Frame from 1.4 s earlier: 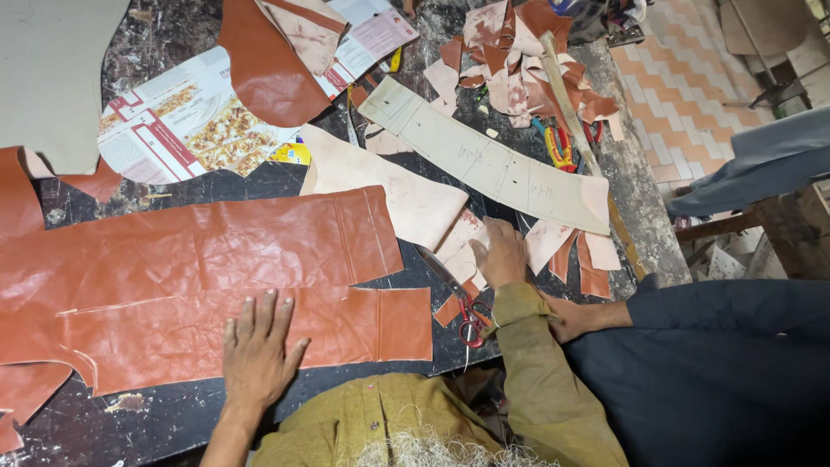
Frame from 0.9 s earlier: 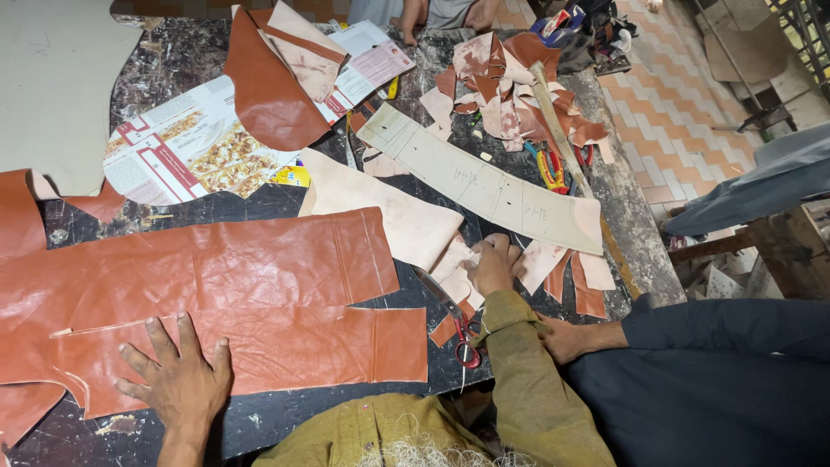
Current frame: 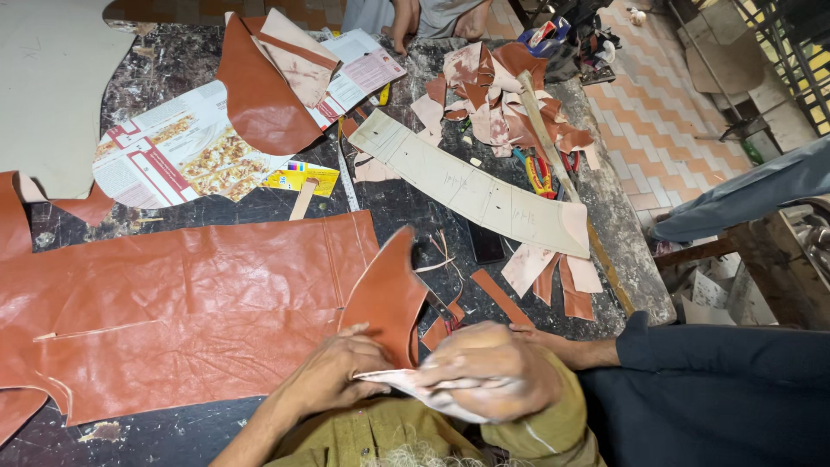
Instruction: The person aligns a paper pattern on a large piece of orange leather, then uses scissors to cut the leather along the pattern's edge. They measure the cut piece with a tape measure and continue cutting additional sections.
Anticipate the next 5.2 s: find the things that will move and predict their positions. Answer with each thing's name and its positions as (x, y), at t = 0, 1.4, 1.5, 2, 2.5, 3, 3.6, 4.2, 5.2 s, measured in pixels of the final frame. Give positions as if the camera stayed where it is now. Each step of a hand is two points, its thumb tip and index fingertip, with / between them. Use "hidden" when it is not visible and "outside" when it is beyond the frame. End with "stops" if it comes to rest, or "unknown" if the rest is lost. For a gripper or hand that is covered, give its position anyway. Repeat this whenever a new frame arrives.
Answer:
narrow orange leather panel with pale back: (389, 324) (234, 371) (233, 368) (233, 362) (233, 362) (306, 356) (301, 366) stops
wide orange leather sleeve panel with pale back: (272, 84) (272, 84) (272, 84) (272, 84) (272, 84) (272, 84) (272, 84) (272, 84) (389, 114)
wide orange leather sleeve panel: (182, 272) (182, 272) (182, 272) (182, 272) (182, 272) (182, 272) (167, 297) (261, 261) (264, 271)
left hand: (383, 394)/(391, 377) (109, 343)/(98, 341) (113, 338)/(101, 336) (71, 339)/(80, 334) (67, 344)/(57, 310) (100, 386)/(109, 377) (113, 355)/(108, 350) (226, 297)/(218, 288) unknown
right hand: (443, 397)/(419, 379) (382, 352)/(388, 314) (384, 349)/(390, 310) (404, 344)/(407, 327) (414, 346)/(418, 345) (472, 312)/(471, 309) (402, 271)/(418, 267) (437, 250)/(452, 232) (421, 296)/(447, 249)

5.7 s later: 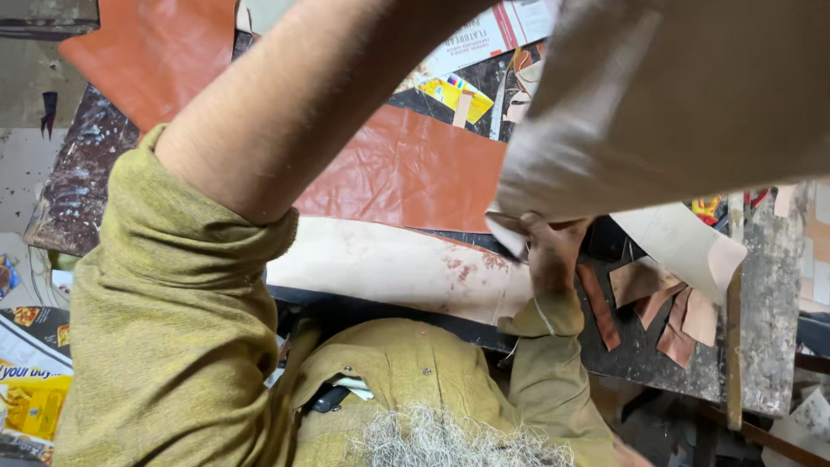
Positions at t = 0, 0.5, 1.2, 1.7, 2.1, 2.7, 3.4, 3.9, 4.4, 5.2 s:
wide orange leather sleeve panel with pale back: (661, 104) (441, 102) (396, 170) (405, 172) (402, 171) (394, 168) (372, 173) (374, 170) (396, 174) (364, 176)
right hand: (525, 216)/(574, 188) (561, 191)/(596, 170) (523, 201)/(564, 193) (524, 199)/(564, 193) (550, 187)/(561, 183) (549, 188)/(555, 183) (550, 224)/(546, 209) (532, 214)/(548, 207) (533, 211)/(545, 207) (547, 230)/(559, 224)

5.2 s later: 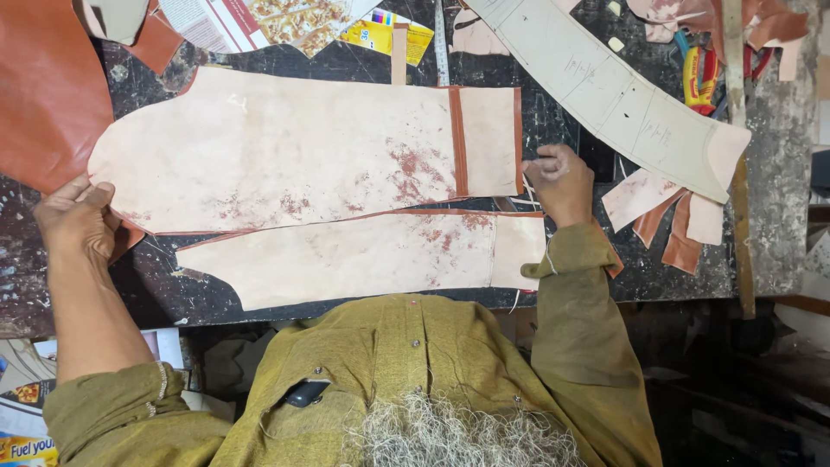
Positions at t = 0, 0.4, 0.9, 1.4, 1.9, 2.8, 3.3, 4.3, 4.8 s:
narrow orange leather panel with pale back: (366, 256) (366, 256) (311, 266) (317, 255) stops
red-handled scissors: hidden hidden (533, 246) (522, 238) (544, 263) (526, 235) (527, 222) (526, 181) (538, 172)
left hand: (114, 169)/(105, 153) (112, 176)/(110, 168) (424, 192)/(432, 183) (484, 199)/(493, 168) (479, 194)/(490, 180) (481, 203)/(495, 186) stops
right hand: (523, 164)/(535, 153) (512, 245)/(530, 213) (476, 280)/(488, 268) (518, 270)/(529, 259) (522, 295)/(516, 299) (508, 260)/(512, 273) (512, 246)/(511, 260) (507, 194)/(510, 219) (519, 180)/(521, 201)

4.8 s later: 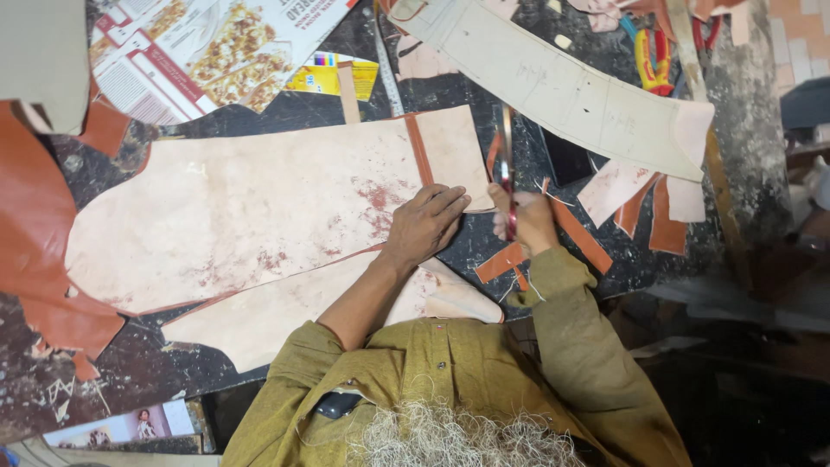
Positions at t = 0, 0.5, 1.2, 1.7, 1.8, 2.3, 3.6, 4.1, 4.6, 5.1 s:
narrow orange leather panel with pale back: (298, 305) (298, 305) (331, 302) (347, 285) (346, 285) (315, 307) (530, 99) stops
narrow orange leather panel: hidden hidden (484, 298) (484, 298) (484, 298) (484, 298) (316, 311) (294, 314) stops
red-handled scissors: (507, 182) (532, 203) stops
left hand: (457, 219)/(467, 198) (448, 210)/(450, 189) (202, 330)/(135, 337) (202, 326)/(184, 324) (201, 327)/(184, 325) (199, 327)/(180, 323) (177, 331)/(145, 335) (374, 296)/(357, 256) (369, 292)/(362, 256) (359, 290)/(356, 260)
right hand: (490, 191)/(497, 210) (468, 267)/(481, 237) (456, 292)/(459, 252) (492, 260)/(519, 225) (494, 259)/(522, 221) (434, 325)/(426, 312) (449, 266)/(446, 247) (453, 268)/(448, 249) (508, 158)/(507, 148) (568, 133)/(580, 113)

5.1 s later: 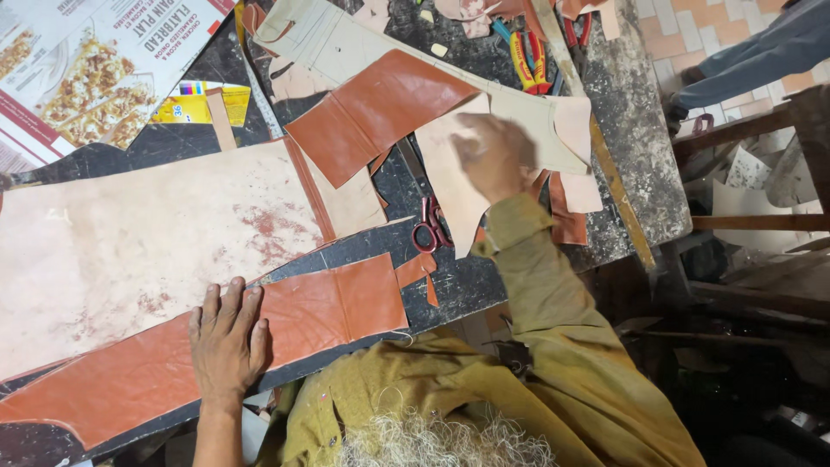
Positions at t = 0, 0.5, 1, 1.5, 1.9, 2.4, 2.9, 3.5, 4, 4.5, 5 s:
narrow orange leather panel with pale back: (402, 104) (402, 104) (384, 140) (388, 146) (388, 146) (388, 146) (388, 146) (400, 98) (424, 113) stops
wide orange leather sleeve panel with pale back: (156, 246) (156, 246) (156, 246) (156, 246) (156, 246) (156, 246) (156, 246) (156, 246) (156, 246) (137, 275) (172, 270)
curved paper pattern: (447, 71) (434, 61) (383, 58) (396, 49) (402, 63) (342, 59) stops
small piece of white chalk: (440, 49) (440, 49) (440, 49) hidden hidden hidden (431, 227) (466, 109) hidden hidden hidden
left hand: (262, 320)/(256, 289) (258, 320)/(251, 288) (256, 321)/(249, 287) (257, 321)/(250, 287) (259, 322)/(252, 289) (259, 322)/(254, 289) (259, 320)/(250, 285) (270, 306)/(253, 278) (241, 231)/(222, 210) (228, 311)/(206, 264) (171, 315)/(175, 271)
right hand: (453, 139)/(461, 119) (512, 133)/(537, 116) (441, 202)/(450, 183) (544, 11)/(471, 33) (493, 16)/(466, 27) (562, 63)/(562, 60) (432, 216)/(432, 208) (452, 100)/(453, 98) (367, 192)/(363, 177) (374, 255)/(363, 225) (371, 180)/(367, 173)

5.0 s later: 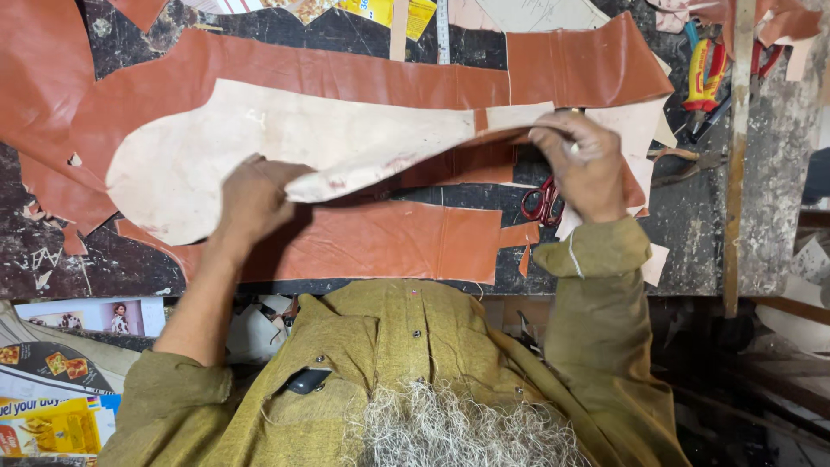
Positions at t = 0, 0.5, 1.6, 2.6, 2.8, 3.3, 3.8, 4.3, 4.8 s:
wide orange leather sleeve panel with pale back: (331, 156) (326, 157) (300, 131) (324, 249) (317, 261) (330, 261) (310, 204) (288, 221) (261, 228)
left hand: (292, 198)/(308, 158) (268, 136)/(249, 118) unknown
right hand: (538, 136)/(535, 128) (497, 117)/(492, 123) (577, 162)/(568, 162) (502, 240)/(511, 243) (490, 263)/(499, 268) (485, 235)/(509, 248) (515, 190)/(529, 203) (511, 190)/(512, 192) (500, 173)/(504, 177)

